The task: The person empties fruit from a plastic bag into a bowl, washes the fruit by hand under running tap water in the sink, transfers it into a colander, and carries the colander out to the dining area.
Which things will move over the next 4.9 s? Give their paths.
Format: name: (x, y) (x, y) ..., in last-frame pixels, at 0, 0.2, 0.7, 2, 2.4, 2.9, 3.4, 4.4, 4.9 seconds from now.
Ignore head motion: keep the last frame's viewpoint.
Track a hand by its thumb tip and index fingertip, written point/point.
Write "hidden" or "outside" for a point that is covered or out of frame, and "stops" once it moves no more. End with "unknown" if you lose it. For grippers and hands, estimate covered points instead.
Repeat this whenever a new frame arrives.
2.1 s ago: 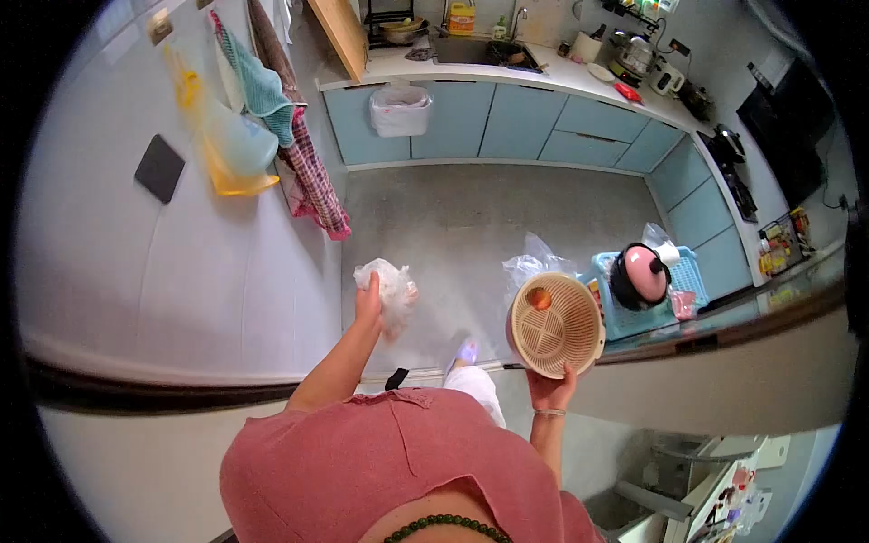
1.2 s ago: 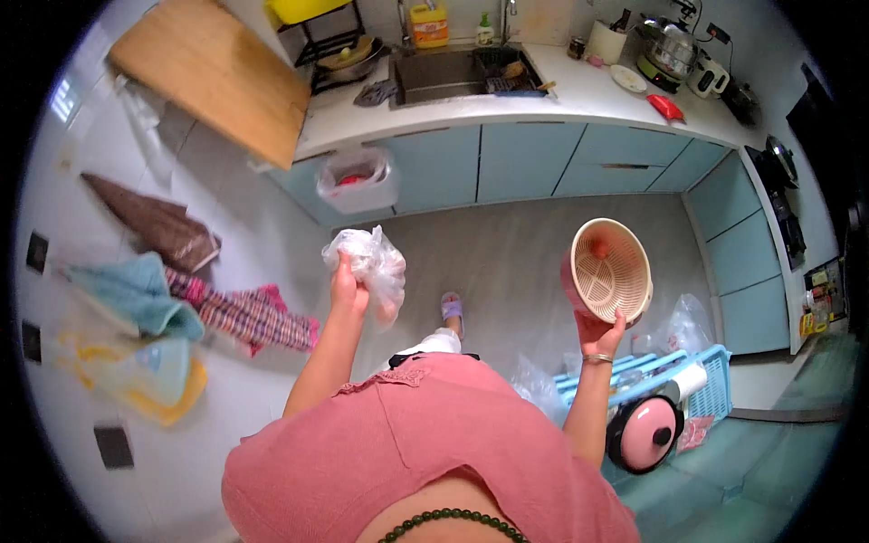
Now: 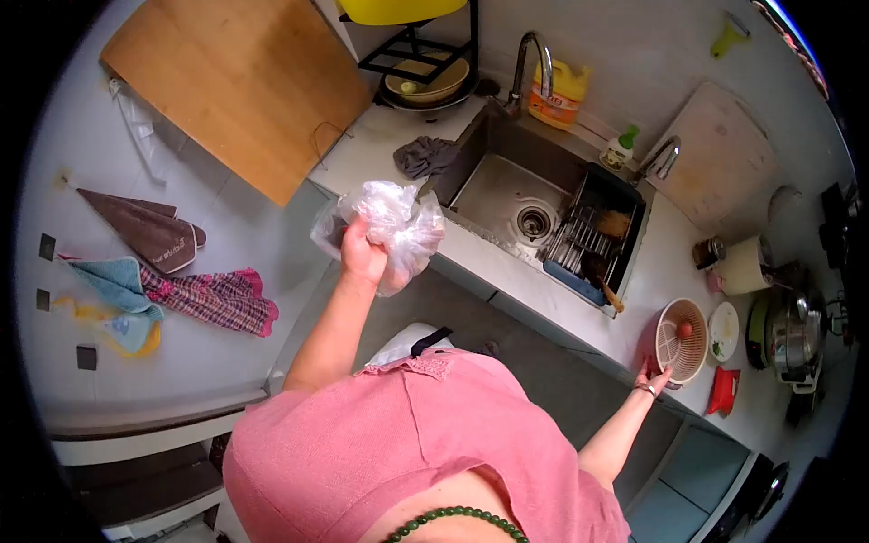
clear plastic bag: (395, 228) (396, 208) (430, 164) (482, 126) (463, 121) (488, 116) (493, 119) (477, 122) (482, 130)
left hand: (358, 208)/(379, 199) (361, 196)/(377, 184) (419, 148)/(438, 126) (465, 126)/(475, 127) (487, 135)/(482, 120) (448, 89)/(460, 84) (473, 136)/(484, 116) (408, 120)/(413, 103) (449, 102)/(465, 70)
right hand: (669, 364)/(662, 356) (673, 357)/(662, 353) (489, 257)/(506, 227) (515, 159)/(507, 155) (502, 144)/(497, 147) (553, 118)/(548, 122) (511, 118)/(499, 117) (547, 99)/(521, 88) (546, 102)/(519, 97)

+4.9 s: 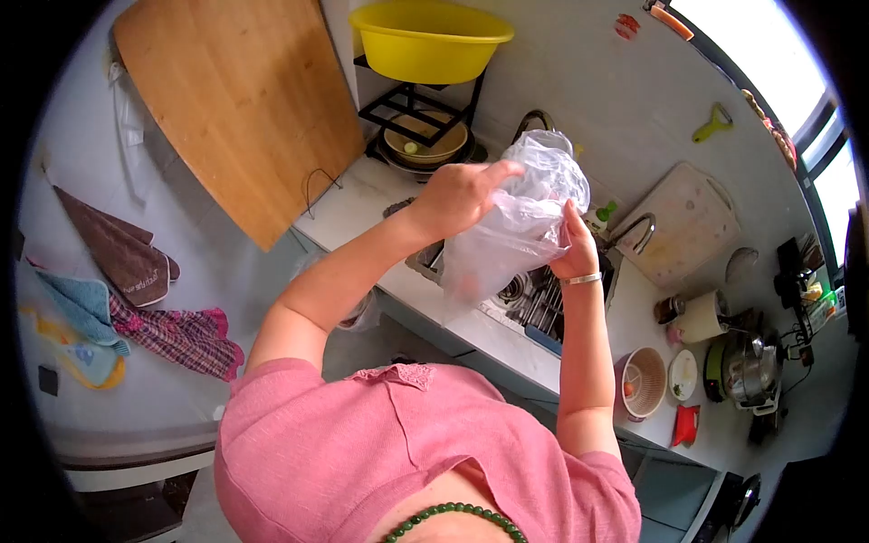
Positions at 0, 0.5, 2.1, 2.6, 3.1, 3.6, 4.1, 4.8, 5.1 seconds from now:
clear plastic bag: (516, 224) (506, 226) hidden (539, 414) (507, 459) (486, 460) (432, 475) (331, 533) outside
translucent plastic fruit bag: (511, 233) (511, 214) hidden (392, 158) (376, 187) stops
left hand: (495, 195)/(518, 170) (517, 157)/(534, 162) unknown

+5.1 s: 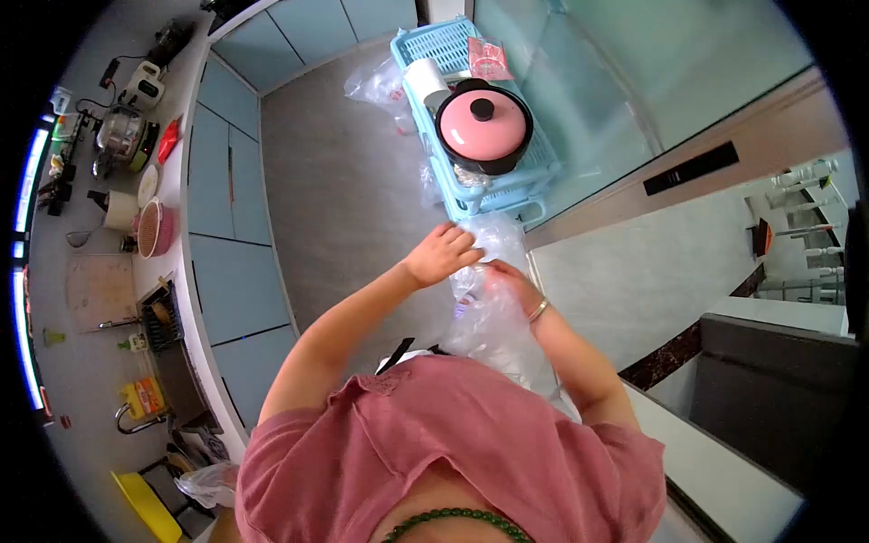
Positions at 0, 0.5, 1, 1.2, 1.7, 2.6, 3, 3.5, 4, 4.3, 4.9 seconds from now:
clear plastic bag: (489, 323) (522, 245) (517, 251) (519, 245) (514, 248) hidden hidden hidden hidden hidden hidden
left hand: (457, 272)/(477, 248) (454, 304)/(457, 292) (428, 302)/(426, 293) (417, 304)/(415, 295) (378, 331)/(376, 320) (248, 440)/(238, 436) (208, 449)/(201, 454) (211, 490)/(213, 501) (207, 512)/(209, 506) (207, 511)/(210, 507) (210, 499)/(212, 503)
right hand: (489, 274)/(484, 269) (543, 207)/(547, 203) (501, 217)/(511, 218) (511, 213)/(516, 211) (539, 232)/(540, 230) (278, 331)/(278, 328) (219, 322)/(218, 320) (191, 365)/(192, 365) (190, 458)/(189, 451) (204, 488)/(207, 485) (197, 491)/(192, 494)

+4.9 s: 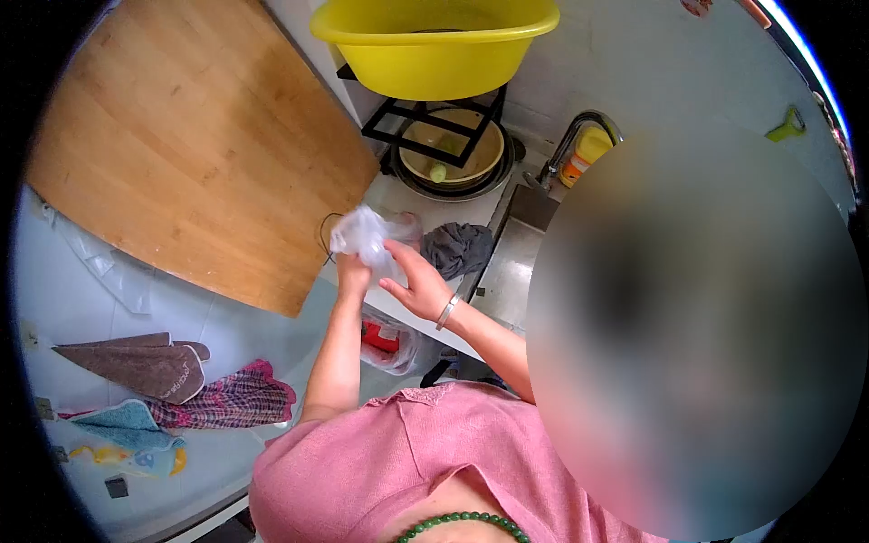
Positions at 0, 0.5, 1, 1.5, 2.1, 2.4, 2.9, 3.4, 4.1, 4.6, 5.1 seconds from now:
bunch of red lychees: (405, 229) (401, 256) stops
beige bowl with a green vegetable: (451, 149) (451, 149) (451, 149) (451, 149) (451, 149) (448, 153) (445, 152) (448, 160) (454, 174) (460, 208) (451, 175)
stack of large metal basins: (452, 168) (452, 168) (452, 168) (452, 168) (452, 168) (452, 168) (452, 168) (452, 168) (454, 194) (449, 157) (449, 157)
left hand: (370, 240)/(365, 227) (344, 226)/(319, 190) (419, 199)/(425, 196) (404, 165)/(408, 169) (411, 161)/(419, 163) (420, 165)/(419, 166) (408, 164)/(417, 169) (412, 174)/(419, 175) (414, 176)/(418, 185) (407, 206)/(412, 215) (391, 189)/(404, 192)
right hand: (386, 278)/(389, 244) (460, 261)/(464, 249) (486, 286)/(484, 281) (513, 322)/(509, 321) (525, 340)/(520, 338) (527, 339)/(522, 336) (523, 337)/(518, 334) (521, 331)/(515, 329) (507, 181)/(509, 179) (509, 223)/(514, 217) (522, 240)/(526, 235)

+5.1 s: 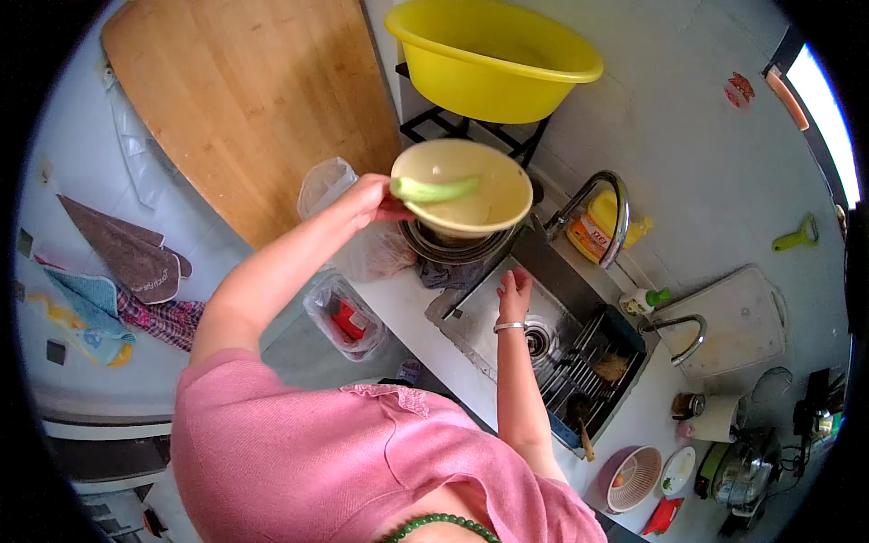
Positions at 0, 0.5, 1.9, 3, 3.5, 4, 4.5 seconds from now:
translucent plastic fruit bag: (345, 217) (345, 217) (345, 217) (345, 217) (369, 200) (363, 193) (514, 294)
bunch of red lychees: (384, 251) (384, 251) (384, 251) (384, 251) (398, 246) (387, 273) (495, 343)
beige bowl with a green vegetable: (460, 187) (475, 130) stops
small stainless steel bowl: (458, 242) (458, 242) (446, 223) (510, 319) (506, 323) stops
left hand: (404, 181)/(414, 187) (447, 135)/(449, 135) (415, 263)/(425, 262) (369, 311)/(353, 290) (388, 233)/(368, 211) (352, 216)/(363, 209) (477, 284)/(482, 282)
right hand: (508, 271)/(514, 269) (511, 305)/(515, 300) (496, 218)/(477, 216) (515, 346)/(514, 346) (523, 349)/(527, 353) (470, 309)/(472, 292) (534, 359)/(528, 365)

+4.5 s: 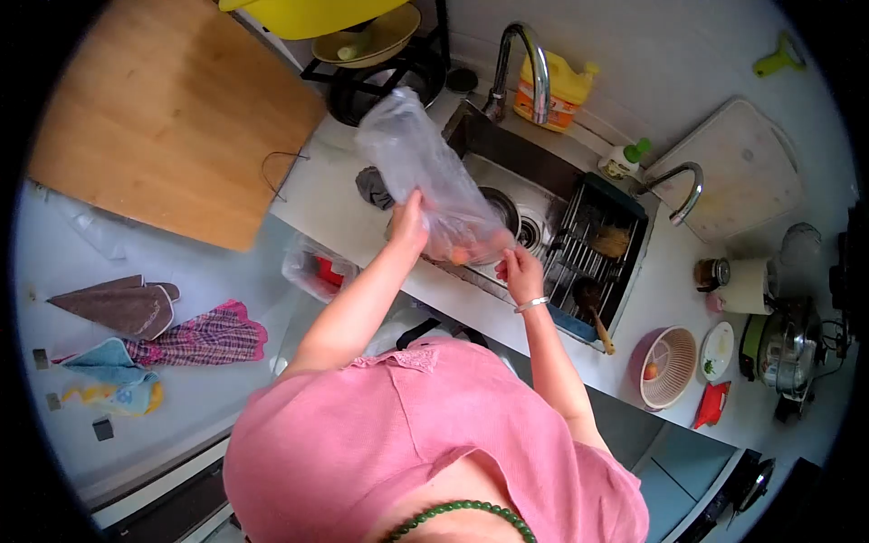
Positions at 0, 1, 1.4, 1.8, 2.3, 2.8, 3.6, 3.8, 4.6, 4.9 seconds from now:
translucent plastic fruit bag: (432, 183) (482, 200) (476, 202) (462, 191) (446, 194) (477, 192) (557, 367) (549, 413) (426, 395) (374, 369)
bunch of red lychees: (471, 246) (481, 231) (477, 222) (478, 222) (476, 227) (486, 231) stops
left hand: (414, 189)/(421, 185) (476, 229)/(478, 241) (513, 266)/(517, 273) (503, 251)/(509, 260) (492, 241)/(498, 252) (518, 274)/(519, 282) (487, 415)/(495, 410) (479, 428)/(479, 408) (350, 338)/(354, 331) (359, 360)/(383, 353)
right hand: (503, 251)/(500, 259) (539, 210)/(527, 215) (527, 192)/(511, 193) (523, 183)/(508, 185) (541, 167)/(534, 174) (607, 261)/(600, 236) (573, 362)/(555, 345) (574, 378)/(565, 360) (499, 395)/(506, 382) (415, 380)/(430, 374)

